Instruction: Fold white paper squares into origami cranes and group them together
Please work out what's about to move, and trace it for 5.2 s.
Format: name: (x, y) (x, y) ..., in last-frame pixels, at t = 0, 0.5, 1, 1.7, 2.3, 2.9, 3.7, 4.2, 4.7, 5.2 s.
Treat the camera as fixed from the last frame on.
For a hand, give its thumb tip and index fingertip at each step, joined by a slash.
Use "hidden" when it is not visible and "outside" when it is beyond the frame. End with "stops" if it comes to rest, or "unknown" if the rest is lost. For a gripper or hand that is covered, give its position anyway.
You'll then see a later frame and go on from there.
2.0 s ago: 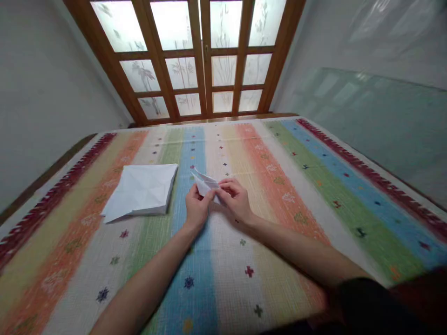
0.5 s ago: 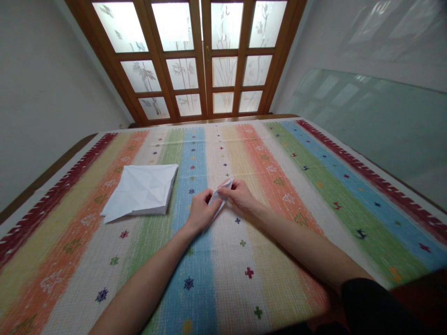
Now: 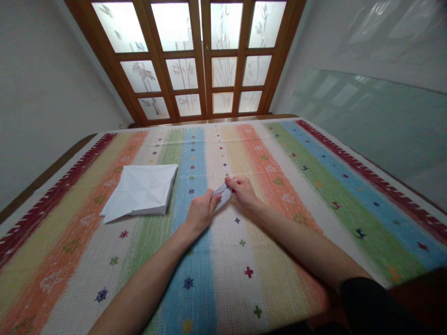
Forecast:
white origami crane: (222, 194) (218, 192) (215, 197) (214, 195) (214, 195) (216, 195) (208, 193) (211, 194) (215, 184) (216, 185)
left hand: (219, 196)/(216, 202) (214, 190)/(211, 201) (212, 192)/(211, 185) (211, 201)/(214, 187) (215, 194)/(213, 197) (215, 194)/(209, 197) (206, 188)/(205, 196) (209, 194)/(207, 194) (216, 196)/(216, 196) (216, 194)/(206, 193)
right hand: (225, 178)/(227, 190) (230, 174)/(220, 180) (221, 188)/(224, 180) (217, 204)/(219, 197) (217, 202)/(218, 192) (219, 195)/(226, 193) (219, 202)/(208, 196) (216, 205)/(210, 203) (218, 194)/(218, 198) (218, 195)/(223, 180)

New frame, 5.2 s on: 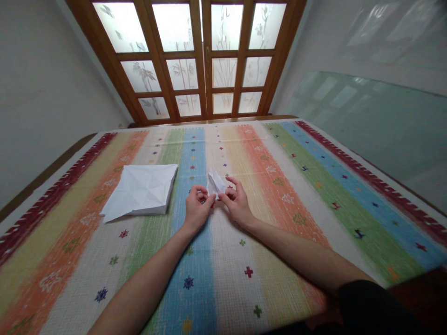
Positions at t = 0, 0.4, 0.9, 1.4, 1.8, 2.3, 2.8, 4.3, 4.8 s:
white origami crane: (217, 185) (213, 186) (214, 190) (214, 191) (213, 192) (215, 188) (221, 188) (217, 197) (212, 191)
left hand: (216, 194)/(207, 193) (218, 196)/(215, 194) (219, 201)/(214, 197) (215, 197)/(216, 198) (214, 200)/(214, 198) (215, 195)/(211, 193) (214, 192)/(207, 192) (214, 201)/(208, 208) (196, 186)/(195, 190)
right hand: (218, 195)/(223, 181) (217, 195)/(218, 192) (216, 203)/(219, 199) (216, 204)/(220, 200) (215, 207)/(220, 202) (218, 198)/(221, 186) (224, 191)/(225, 194) (219, 202)/(221, 199) (227, 187)/(230, 192)

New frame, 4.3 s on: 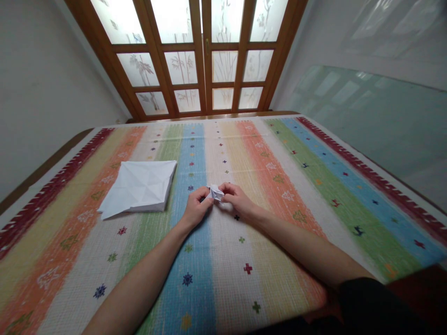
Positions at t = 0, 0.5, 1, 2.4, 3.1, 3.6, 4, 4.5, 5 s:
white origami crane: (216, 194) (211, 188) (211, 185) (208, 195) (215, 200) stops
left hand: (213, 198)/(207, 205) (195, 183)/(194, 187) (192, 180)/(190, 183) (207, 187)/(205, 187) (221, 199)/(221, 201) (220, 198)/(219, 194) (220, 196)/(220, 196) (217, 194)/(217, 197) (221, 199)/(212, 184)
right hand: (218, 199)/(221, 196) (226, 184)/(230, 189) (228, 184)/(233, 182) (212, 203)/(217, 197) (222, 197)/(212, 197) (221, 197)/(223, 202) (221, 196)/(221, 203) (225, 190)/(224, 193) (219, 193)/(219, 195)

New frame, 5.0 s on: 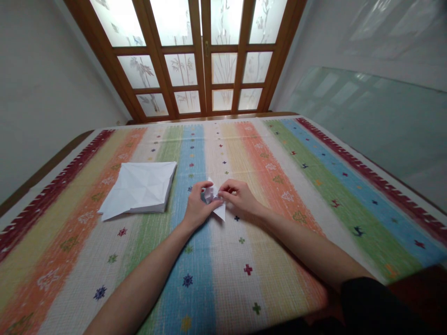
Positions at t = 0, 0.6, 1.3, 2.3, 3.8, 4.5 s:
white origami crane: (215, 199) (277, 153) (283, 157) stops
white paper square: (139, 185) (139, 185) (138, 188) (219, 191) (222, 188) (220, 188)
left hand: (221, 200)/(212, 185) (214, 194)/(206, 182) (197, 189)/(191, 176) (235, 218)/(238, 214) (223, 196)/(223, 182) (215, 194)/(208, 176)
right hand: (219, 193)/(219, 196) (284, 150)/(284, 150) (292, 160)/(305, 152) (231, 205)/(220, 198) (232, 194)/(224, 174) (231, 198)/(229, 180)

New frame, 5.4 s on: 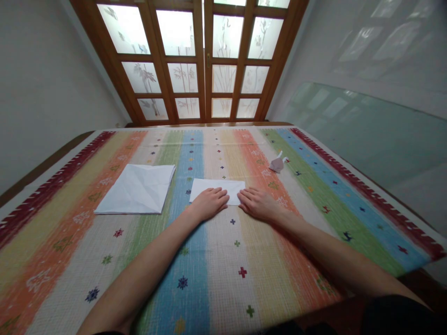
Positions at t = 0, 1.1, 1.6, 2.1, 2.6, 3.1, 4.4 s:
white paper square: (218, 192) (207, 196) (206, 193) (206, 193) (207, 194) (209, 187) (218, 196)
left hand: (228, 206)/(227, 201) (212, 213)/(208, 214) (210, 200)/(203, 205) (213, 206)/(222, 198) (220, 212)/(221, 195) (218, 191)/(225, 185) (213, 206)/(216, 191)
right hand: (239, 205)/(237, 198) (229, 211)/(227, 214) (231, 198)/(235, 202) (231, 199)/(237, 201) (240, 202)/(243, 203) (242, 199)/(252, 177) (235, 204)/(233, 207)

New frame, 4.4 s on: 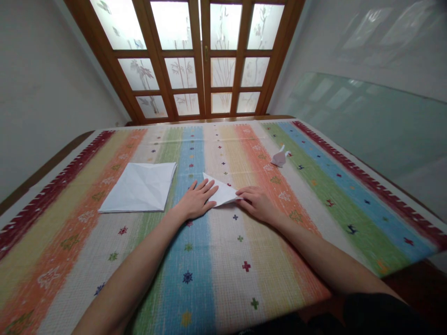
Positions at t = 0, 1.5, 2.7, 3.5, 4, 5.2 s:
white paper square: (220, 193) (226, 179) (220, 181) (225, 179) (233, 184) (224, 197)
left hand: (215, 203)/(218, 188) (218, 183)/(217, 175) (231, 201)/(212, 169) (229, 199)/(214, 168) (231, 200)/(223, 171) (215, 199)/(220, 196)

